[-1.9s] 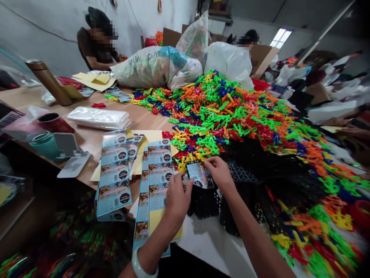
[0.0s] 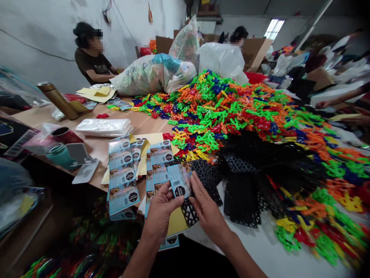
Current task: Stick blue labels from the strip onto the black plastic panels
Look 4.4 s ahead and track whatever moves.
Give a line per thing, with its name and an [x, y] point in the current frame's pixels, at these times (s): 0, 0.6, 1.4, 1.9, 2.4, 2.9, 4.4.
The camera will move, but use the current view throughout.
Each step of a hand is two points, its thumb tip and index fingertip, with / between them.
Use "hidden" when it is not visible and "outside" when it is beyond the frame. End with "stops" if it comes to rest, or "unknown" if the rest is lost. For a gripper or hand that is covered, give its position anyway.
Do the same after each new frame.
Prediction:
yellow backing strip with blue labels: [164, 178] [164, 178] [163, 185] [162, 190] [159, 193] [157, 192] [157, 196]
blue label: [179, 181] [174, 175] [181, 143] stops
black plastic lattice panel: [186, 201] [179, 194] [177, 147] stops
blue label: hidden hidden [168, 197] [167, 203] [164, 207] [163, 201] [159, 209]
blue label: hidden hidden [164, 177] [163, 182] [160, 185] [158, 182] [157, 186]
left hand: [187, 195]/[180, 177] [169, 191]/[171, 179] [164, 220]/[159, 215] [160, 223]/[153, 216] [154, 230]/[152, 225] [157, 220]/[161, 217] [152, 226]/[157, 221]
right hand: [192, 200]/[191, 177] [185, 182]/[179, 176] [179, 209]/[173, 193] [175, 222]/[176, 201] [172, 228]/[173, 204] [164, 219]/[157, 211] [171, 196]/[161, 186]

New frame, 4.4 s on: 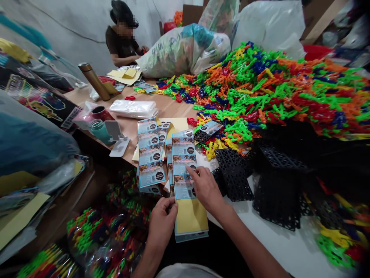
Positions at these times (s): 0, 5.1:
blue label: [185, 190] [189, 200]
blue label: [184, 168] [188, 177]
right hand: [197, 180]/[187, 169] [191, 140]/[193, 122]

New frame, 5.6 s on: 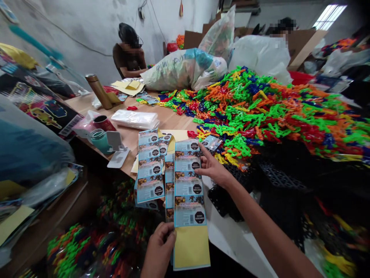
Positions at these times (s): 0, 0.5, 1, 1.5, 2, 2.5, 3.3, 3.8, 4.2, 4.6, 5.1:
yellow backing strip with blue labels: [189, 197] [190, 193] [191, 184] [192, 184] [190, 182] [192, 175] [192, 178] [192, 178] [192, 178] [192, 178] [191, 183]
blue label: [190, 215] [190, 208] [191, 200] [192, 200] [232, 176] [228, 172] [224, 177] [225, 182] [223, 179] [212, 171] [212, 137]
black plastic lattice panel: hidden hidden hidden hidden [239, 200] [239, 200] [239, 200] [237, 200] [235, 199] [224, 192] [214, 146]
blue label: [188, 188] [189, 183] [191, 175] [190, 181] [190, 174] [188, 171] [188, 171] [188, 171] [188, 171] [188, 173] [189, 175]
blue label: [188, 165] [188, 161] [190, 155] [190, 162] [191, 155] [191, 153] [188, 153] [188, 153] [188, 153] [188, 153] [189, 157]
blue label: [187, 147] [187, 143] [190, 139] [193, 145] [193, 139] [194, 137] [190, 136] stops
left hand: [179, 229]/[183, 227] [180, 224]/[183, 219] [183, 216]/[184, 211] [190, 217]/[196, 214] [181, 205]/[179, 202] [200, 188]/[199, 177] [224, 165]/[217, 162] [222, 166]/[219, 166] [232, 166]/[225, 166] [209, 157]/[205, 161] [179, 185]/[175, 181]
right hand: [196, 171]/[198, 144] [198, 183]/[201, 153] [202, 195]/[205, 166] [197, 211]/[191, 211] [259, 172]/[256, 171] [252, 182]/[246, 182] [251, 182]/[245, 183] [254, 191]/[246, 187] [222, 200]/[232, 170] [242, 207]/[233, 186] [204, 176]/[201, 162]

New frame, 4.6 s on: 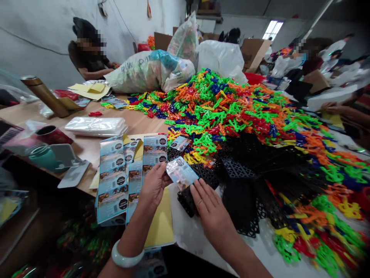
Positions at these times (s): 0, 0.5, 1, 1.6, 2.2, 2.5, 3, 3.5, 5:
yellow backing strip with blue labels: [157, 189] [157, 191] [163, 200] [163, 201] [152, 187] stops
blue label: [182, 173] [180, 138] stops
black plastic lattice panel: [190, 193] [181, 147] stops
blue label: [155, 180] [156, 182] [162, 181] [162, 181] [198, 164] [197, 173] [199, 175] [199, 177] [201, 185]
black plastic lattice panel: hidden [200, 193] [200, 193] [200, 193] [200, 193] [200, 193] [205, 197] [205, 197] [204, 201]
blue label: [154, 159] [157, 162] [162, 163] [165, 163] [154, 159] stops
blue label: [155, 141] [157, 144] [161, 146] [165, 146] [155, 142] stops
left hand: [169, 162]/[168, 165] [147, 194]/[142, 190] [153, 195]/[156, 193] [149, 196]/[153, 195] [137, 191]/[134, 183] [168, 183]/[170, 180] [191, 172]/[188, 170] [191, 170]/[186, 168] [193, 172]/[191, 171]
right hand: [202, 205]/[191, 187] [169, 181]/[165, 166] [156, 194]/[153, 191] [166, 185]/[163, 185] [210, 176]/[206, 173] [213, 185]/[207, 183] [214, 183]/[208, 181] [215, 184]/[209, 182] [207, 184]/[211, 169]

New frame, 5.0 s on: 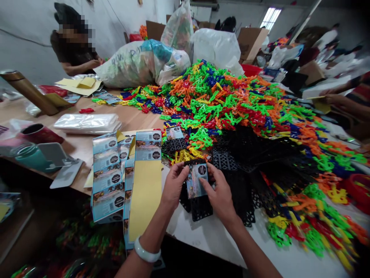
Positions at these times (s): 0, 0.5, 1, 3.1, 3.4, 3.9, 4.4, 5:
yellow backing strip with blue labels: [146, 181] [146, 181] [146, 181] [153, 178] [150, 174] stops
blue label: [197, 180] [200, 176] [184, 165] [175, 134] stops
black plastic lattice panel: [199, 195] [198, 193] [179, 179] [174, 144] stops
blue label: [148, 154] [148, 154] [148, 154] [207, 160] [198, 194] [200, 198] stops
left hand: [188, 167]/[186, 166] [188, 180]/[184, 170] [162, 177]/[163, 174] [137, 176]/[132, 167] [162, 187]/[161, 180] [188, 197]/[180, 186] [189, 196]/[182, 186] [186, 192]/[183, 184]
right hand: [203, 178]/[207, 164] [208, 168]/[209, 161] [185, 160]/[184, 157] [216, 163]/[212, 160] [220, 208]/[212, 206] [220, 206]/[213, 205] [220, 205]/[215, 205] [217, 204]/[212, 204]

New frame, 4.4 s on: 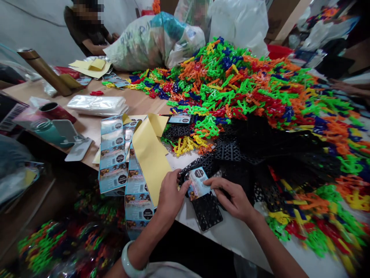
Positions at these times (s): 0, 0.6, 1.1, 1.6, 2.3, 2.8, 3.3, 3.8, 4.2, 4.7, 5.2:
yellow backing strip with blue labels: [151, 155] [151, 155] [151, 155] [151, 155] [153, 159] [155, 189] [160, 200] [163, 204] [161, 205] [157, 190] [155, 184]
blue label: [198, 183] [197, 185] [197, 186] [196, 188] [188, 115] stops
black plastic lattice panel: [205, 205] [206, 207] [204, 207] [201, 207] [182, 113] stops
blue label: hidden hidden hidden hidden hidden hidden [164, 151] [165, 153] [175, 158] [214, 148] [202, 170]
black plastic lattice panel: [197, 167] [197, 167] [197, 167] [197, 167] [197, 167] [197, 167] [197, 167] [197, 167] [197, 167] [197, 167] [191, 179]
left hand: [187, 180]/[182, 171] [186, 177]/[183, 169] [185, 177]/[184, 169] [182, 173]/[181, 171] [144, 160]/[136, 157] [137, 152]/[144, 155] [157, 166]/[158, 169] [160, 172]/[161, 182] [158, 169]/[159, 177] [148, 164]/[149, 159] [195, 197]/[186, 166]
right hand: [217, 192]/[212, 191] [214, 191]/[210, 191] [218, 213]/[204, 197] [205, 193]/[206, 179] [185, 140]/[188, 137] [167, 181]/[170, 182] [166, 169]/[159, 165] [161, 170]/[161, 173] [178, 149]/[177, 151] [229, 144]/[228, 143] [216, 184]/[214, 176]

